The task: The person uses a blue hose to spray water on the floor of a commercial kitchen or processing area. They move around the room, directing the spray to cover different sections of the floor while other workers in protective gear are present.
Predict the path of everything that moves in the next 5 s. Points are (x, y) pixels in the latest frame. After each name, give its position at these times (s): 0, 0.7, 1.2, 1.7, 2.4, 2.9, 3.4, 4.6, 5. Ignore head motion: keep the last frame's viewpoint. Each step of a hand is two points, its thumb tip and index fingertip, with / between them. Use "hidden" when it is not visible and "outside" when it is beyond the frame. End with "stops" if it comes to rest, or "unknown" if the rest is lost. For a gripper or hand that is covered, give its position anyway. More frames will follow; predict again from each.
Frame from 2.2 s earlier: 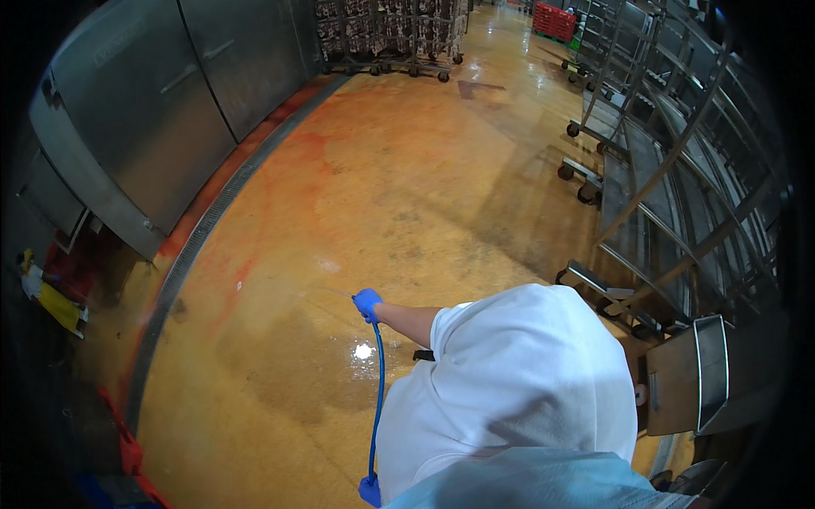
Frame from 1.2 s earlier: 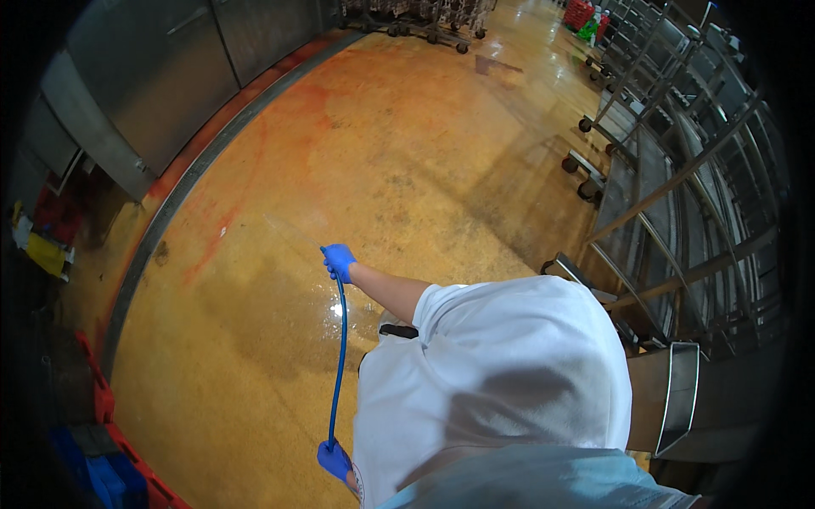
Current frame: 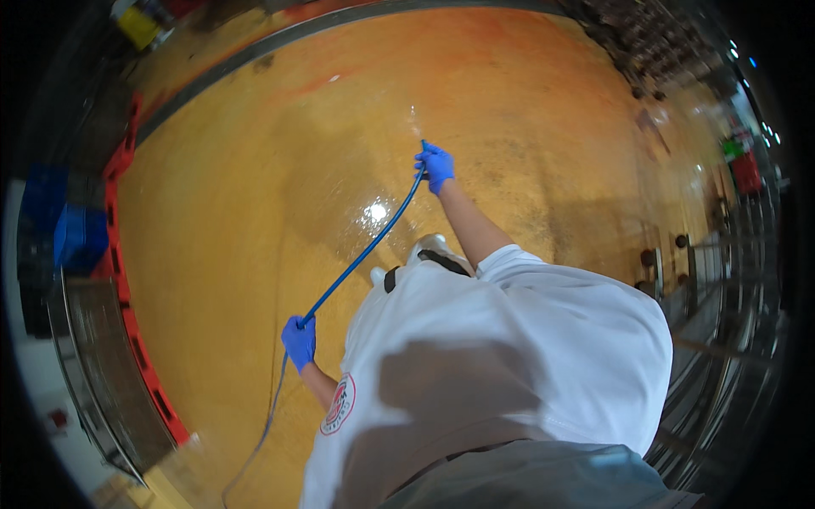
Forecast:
right hand: (418, 152)/(417, 144) (407, 151)/(405, 143) (401, 146)/(399, 140) (402, 145)/(400, 137) (403, 149)/(402, 141) (403, 153)/(402, 146) (392, 141)/(390, 135) (393, 143)/(391, 136) (390, 149)/(389, 143)

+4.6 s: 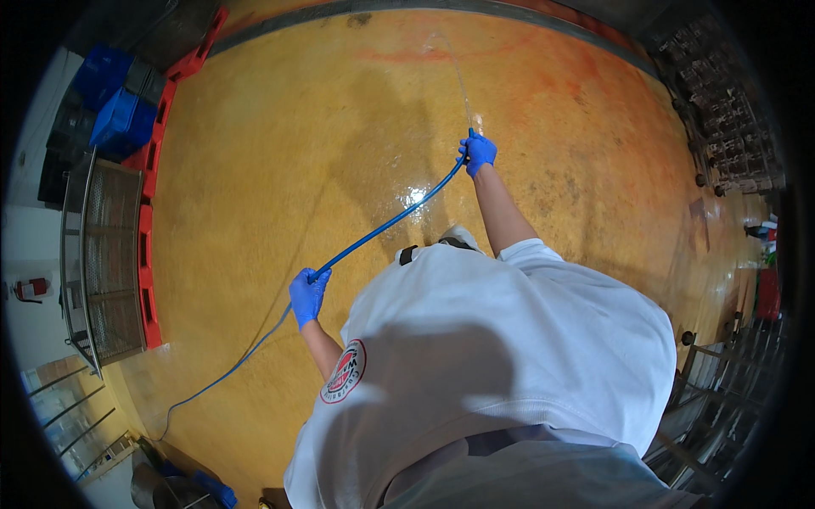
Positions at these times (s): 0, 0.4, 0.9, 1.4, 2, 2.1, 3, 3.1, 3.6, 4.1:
blue water hose: (385, 227) (384, 231) (384, 228) (385, 224) (389, 221) (391, 225) (410, 246) (412, 245) (399, 239) (352, 226)
left hand: (327, 273)/(316, 284) (327, 278)/(316, 288) (328, 277)/(317, 288) (327, 275)/(317, 285) (328, 275)/(317, 283) (328, 275)/(317, 282) (344, 292)/(335, 298) (346, 294)/(337, 301) (339, 284)/(331, 290) (291, 266)/(285, 271)
right hand: (466, 139)/(467, 132) (461, 144)/(462, 137) (459, 138)/(460, 130) (461, 127)/(461, 121) (468, 129)/(468, 121) (471, 139)/(472, 131) (470, 165)/(469, 155) (471, 164)/(470, 154) (460, 151)/(460, 141) (418, 148)/(417, 142)

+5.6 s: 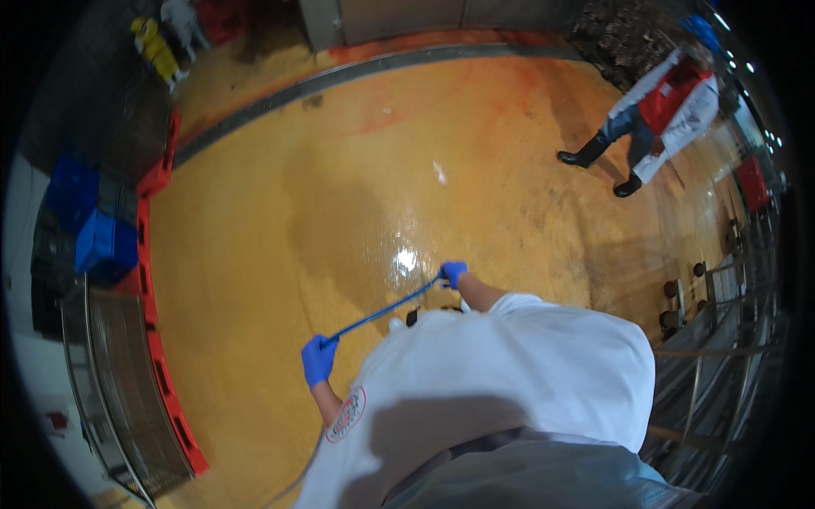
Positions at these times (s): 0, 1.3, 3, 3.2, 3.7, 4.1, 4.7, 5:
blue water hose: (382, 312) (440, 303) (427, 304) (429, 297) (429, 294) (428, 284) (428, 270) (435, 231)
left hand: (336, 339)/(328, 345) (390, 320)/(377, 324) (374, 341)/(367, 346) (373, 340)/(365, 346) (378, 339)/(369, 345) (370, 331)/(366, 333) (377, 316)/(373, 321) (382, 286)/(376, 295)
right hand: (443, 265)/(440, 268) (493, 282)/(493, 282) (473, 235)/(470, 227) (474, 222)/(470, 210) (479, 214)/(476, 203) (483, 214)/(481, 201) (479, 198)/(477, 187) (481, 166)/(479, 157)

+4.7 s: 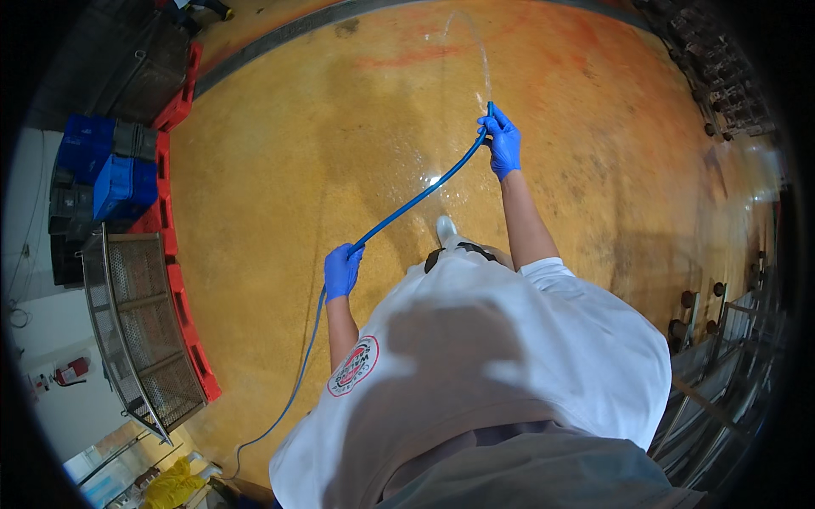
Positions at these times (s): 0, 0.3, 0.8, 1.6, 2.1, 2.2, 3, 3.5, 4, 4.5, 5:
blue water hose: (423, 195) (432, 148) (437, 146) (410, 143) (405, 139) (404, 135) (399, 124) (400, 123) (391, 116) (384, 127) (380, 120)
left hand: (361, 244)/(358, 250) (365, 210)/(360, 220) (363, 199)/(359, 206) (340, 194)/(336, 201) (338, 190)/(334, 200) (338, 188)/(334, 199) (339, 184)/(336, 194) (341, 179)/(337, 189) (344, 177)/(341, 188) (352, 170)/(346, 178) (326, 175)/(324, 184)
right hand: (490, 114)/(490, 102) (494, 76)/(493, 67) (500, 87)/(499, 80) (469, 78)/(467, 73) (462, 73)/(461, 67) (461, 70)/(459, 64) (447, 53)/(446, 47) unknown

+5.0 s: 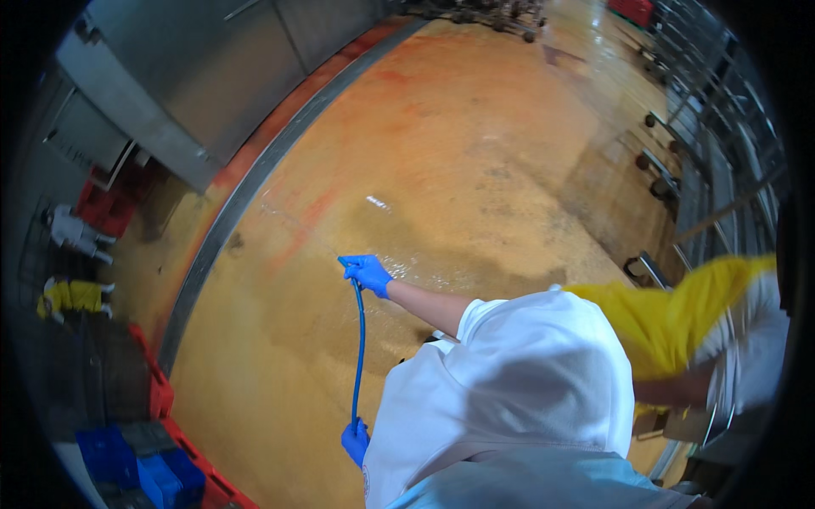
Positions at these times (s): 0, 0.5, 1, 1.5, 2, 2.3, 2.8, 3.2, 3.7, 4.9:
blue water hose: (360, 359) (345, 352) (349, 344) (356, 351) (359, 351) (362, 358) (369, 360) (368, 371) (369, 367) (377, 363)
left hand: (361, 418)/(364, 423) (328, 411)/(329, 414) (321, 404)/(323, 407) (336, 413)/(337, 421) (343, 416)/(346, 422) (349, 418)/(350, 422) (360, 423)/(361, 424) (359, 421)/(361, 422) (364, 417)/(365, 422) (365, 424)/(368, 426)

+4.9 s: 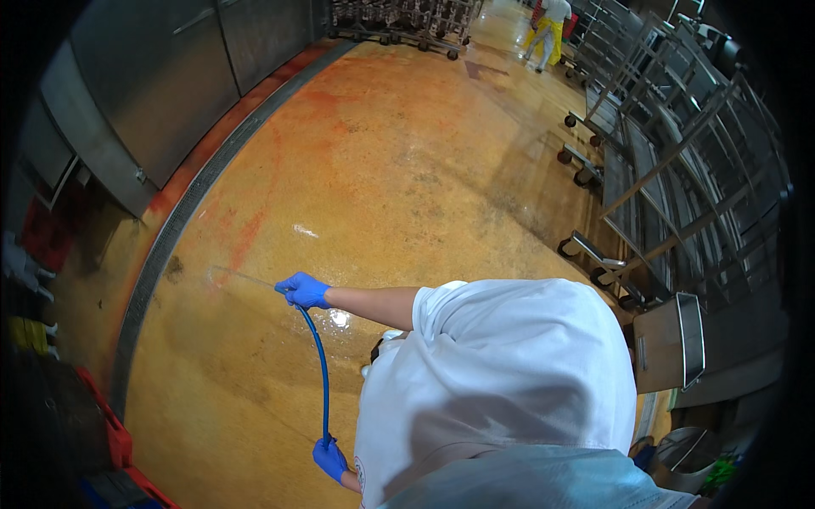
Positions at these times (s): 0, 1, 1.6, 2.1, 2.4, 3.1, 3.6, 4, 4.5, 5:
blue water hose: (325, 375) (326, 395) (323, 391) (321, 405) (312, 408) (305, 421) (263, 414) (257, 418) (249, 426) (238, 417)
left hand: (329, 440)/(332, 442) (329, 454)/(332, 455) (324, 458)/(325, 458) (325, 469)/(326, 469) (322, 471)/(324, 471) (319, 480)/(320, 480) (270, 471)/(273, 471) (271, 477)/(275, 480) (264, 485)/(267, 487) (254, 477)/(260, 480)
right hand: (287, 297)/(273, 290) (280, 310)/(269, 301) (301, 314)/(291, 306) (290, 333)/(279, 327) (276, 336)/(266, 329) (260, 339)/(254, 334) (240, 335)/(237, 334) (226, 343)/(223, 340) (217, 349)/(214, 342) (205, 341)/(202, 334)

